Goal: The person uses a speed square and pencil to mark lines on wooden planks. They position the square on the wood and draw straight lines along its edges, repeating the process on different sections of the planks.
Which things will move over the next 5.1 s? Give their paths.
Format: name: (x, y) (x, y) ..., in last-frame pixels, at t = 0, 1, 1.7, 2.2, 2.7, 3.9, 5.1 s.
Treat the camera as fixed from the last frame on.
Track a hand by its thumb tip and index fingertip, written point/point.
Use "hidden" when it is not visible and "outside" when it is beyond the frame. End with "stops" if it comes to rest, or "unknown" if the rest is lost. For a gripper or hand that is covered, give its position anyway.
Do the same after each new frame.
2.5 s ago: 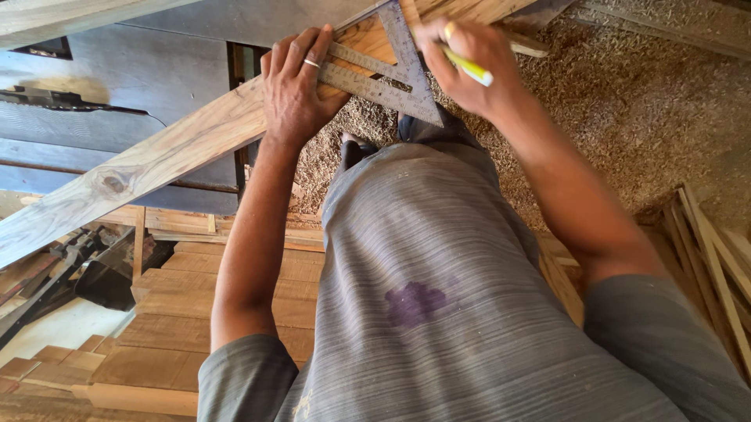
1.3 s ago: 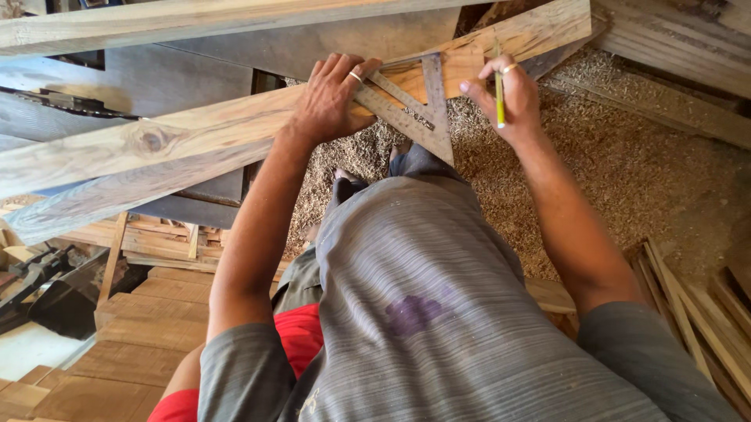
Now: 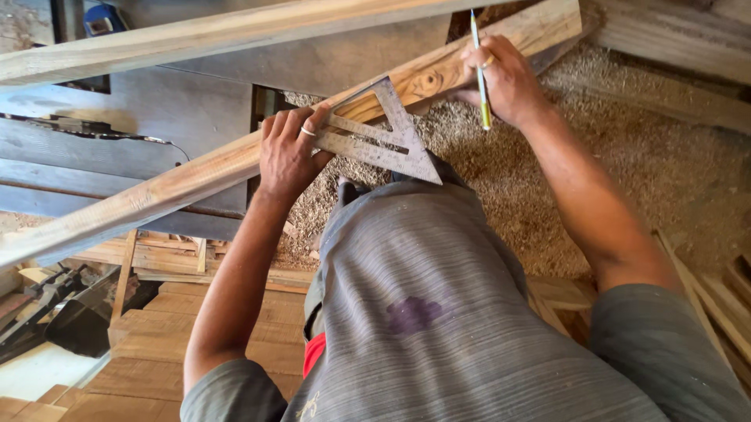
metal speed square: (379, 136) (389, 122) (387, 120) (387, 122) (388, 120) (416, 109) (422, 113)
yellow and white pencil: (480, 70) (453, 85) (455, 88) (451, 81) (441, 84) (491, 67) (480, 74)
knotted wooden plank with pink end: (299, 129) (307, 129) (309, 128) (305, 127) (306, 125) (336, 115) (333, 119)
left hand: (332, 145)/(324, 104) (323, 133)/(341, 92) (320, 133)/(340, 90) (323, 126)/(340, 87) (324, 127)/(340, 85) (352, 119)/(371, 75) (354, 118)/(372, 75)
right hand: (451, 92)/(469, 64) (433, 84)/(449, 65) (432, 82)/(448, 65) (434, 68)/(427, 67) (421, 75)/(419, 70) (467, 56)/(465, 55) (464, 59)/(464, 67)

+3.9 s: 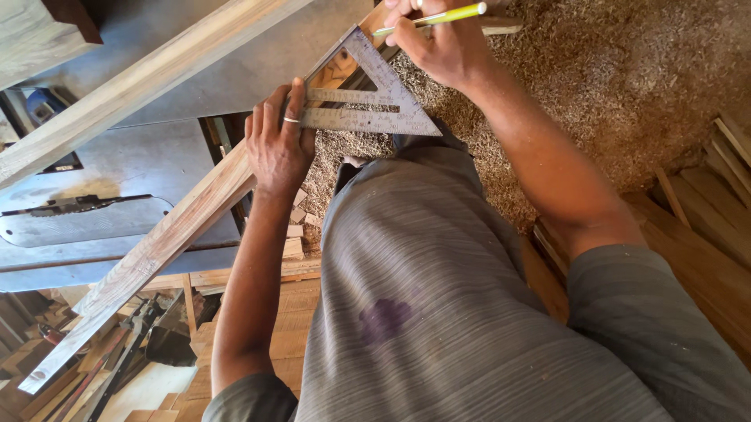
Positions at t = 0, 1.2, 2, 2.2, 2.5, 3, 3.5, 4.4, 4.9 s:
metal speed square: (361, 94) (368, 97) (199, 148) (156, 255) (198, 349) (287, 364) (296, 352) (273, 309) (270, 314)
yellow and white pencil: (431, 20) (416, 36) (304, 100) (292, 155) (289, 171) (327, 231) (307, 328) (286, 323) (282, 330)
knotted wooden plank with pink end: (272, 131) (270, 139) (228, 187) (237, 219) (252, 237) (295, 282) (317, 362) stops
left hand: (300, 123)/(295, 76) (301, 122)/(296, 77) (194, 194)/(151, 191) (191, 281)/(167, 283) (221, 359)/(227, 340) (317, 373)/(318, 354) (327, 362)/(327, 350) (307, 322)/(321, 308) (304, 326)/(317, 316)
right hand: (398, 16)/(398, 15) (391, 25)/(396, 32) (290, 140)/(281, 93) (298, 189)/(276, 154) (314, 203)/(269, 175) (359, 248)/(299, 235) (308, 340)/(301, 318) (295, 326)/(282, 320) (284, 332)/(277, 325)

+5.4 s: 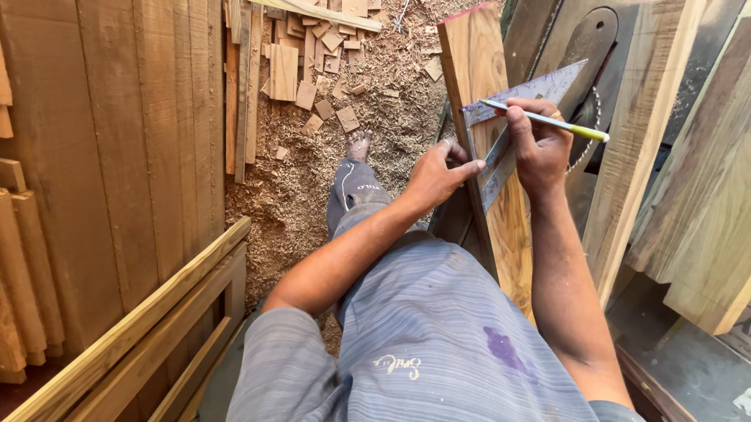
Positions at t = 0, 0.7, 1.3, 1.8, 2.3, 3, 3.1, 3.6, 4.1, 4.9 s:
yellow and white pencil: (544, 120) (541, 113) (529, 92) (553, 78) (586, 112) (554, 141) (555, 142) (546, 134) (529, 86) (518, 101)
right hand: (513, 113)/(512, 106) (508, 107)/(507, 101) (494, 92)/(495, 91) (504, 78)/(507, 79) (573, 92)/(566, 81) (531, 126)/(548, 123) (531, 126)/(548, 124) (527, 117)/(519, 103) (488, 86)/(495, 87) (479, 98)/(489, 99)

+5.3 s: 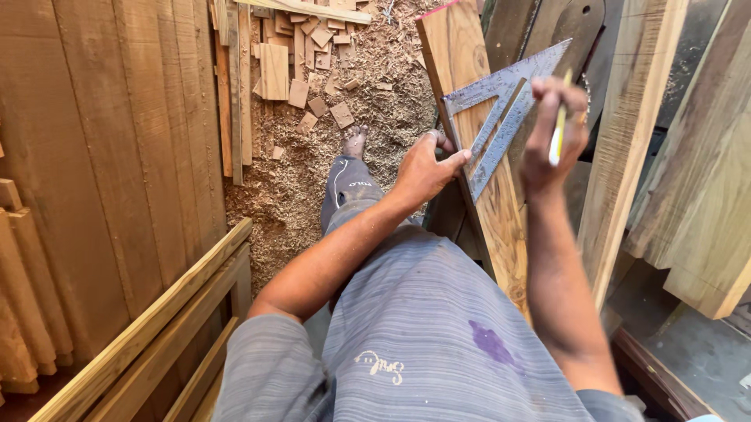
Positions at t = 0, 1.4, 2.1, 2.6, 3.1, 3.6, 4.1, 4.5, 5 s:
yellow and white pencil: (561, 117) (522, 214) (517, 210) (560, 176) (522, 86) (506, 96) (495, 100) (569, 101) (514, 148)
left hand: (468, 152)/(450, 152) (480, 160)/(457, 165) (474, 156)/(455, 161) (476, 156)/(456, 162) (472, 152)/(454, 158) (469, 150)/(453, 157) (467, 148)/(451, 154) (459, 145)/(443, 152) (462, 139)/(446, 147)
right hand: (548, 97)/(543, 89) (484, 211)/(513, 200) (478, 211)/(509, 199) (541, 160)/(535, 146) (478, 87)/(483, 87) (474, 90)/(485, 94) (462, 89)/(474, 93) (542, 78)/(536, 74) (501, 131)/(513, 131)

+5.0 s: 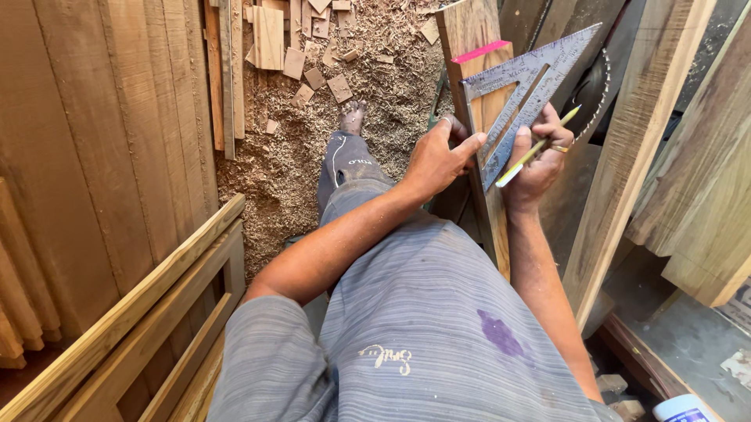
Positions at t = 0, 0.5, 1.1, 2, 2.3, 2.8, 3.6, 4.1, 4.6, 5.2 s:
metal speed square: (516, 98) (521, 100) (519, 96) (516, 92) (509, 99) (510, 96) (528, 125) (530, 130) (542, 128) (549, 129)
yellow and white pencil: (539, 147) (542, 150) (555, 81) (497, 100) (603, 62) (584, 232) (588, 268) (562, 293) (537, 214) (538, 219)
knotted wooden plank with pink end: (508, 251) (508, 251) (508, 251) (508, 251) (508, 251) (543, 190) (567, 223) (523, 239) (512, 247) (511, 241)
left hand: (484, 137)/(466, 144) (487, 138)/(468, 144) (486, 134)/(468, 141) (480, 133)/(463, 137) (477, 133)/(459, 139) (482, 139)/(472, 143) (492, 160)/(484, 160) (496, 159)/(488, 159) (505, 165)/(488, 166) (510, 168)/(495, 164)
right hand: (525, 129)/(538, 129) (527, 131)/(540, 134) (516, 71)/(514, 71) (481, 76)/(493, 83) (563, 50)/(561, 52) (542, 231)/(584, 205) (544, 258)/(588, 249) (528, 278)/(554, 269) (526, 193)/(532, 182) (524, 195)/(537, 182)

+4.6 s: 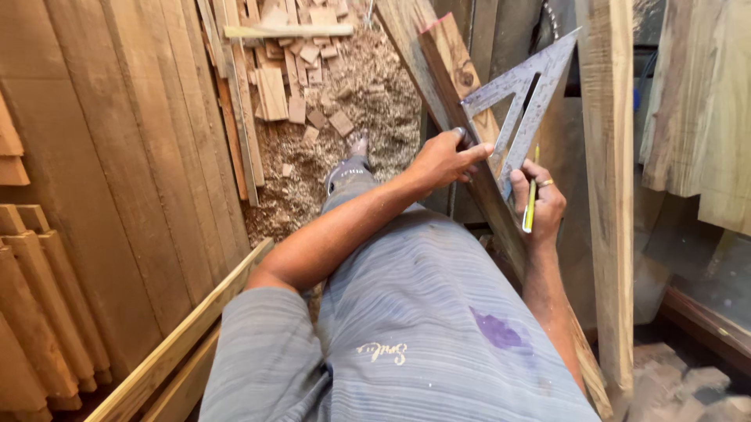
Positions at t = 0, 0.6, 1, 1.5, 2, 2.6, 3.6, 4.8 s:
yellow and white pencil: (532, 191) (533, 196) (550, 195) (543, 106) (543, 94) (526, 118) (562, 95) (534, 190)
left hand: (490, 150)/(475, 157) (494, 150)/(481, 153) (498, 151)/(482, 156) (498, 159)/(477, 173) (495, 159)/(476, 173) (494, 158)/(475, 171) (492, 157)/(473, 171) (483, 147)/(461, 159)
right hand: (516, 173)/(520, 162) (514, 175)/(525, 161) (541, 174)/(545, 158) (506, 99)/(506, 103) (507, 90)/(510, 96) (492, 102)/(504, 108) (525, 85)/(523, 94) (516, 159)/(516, 151)

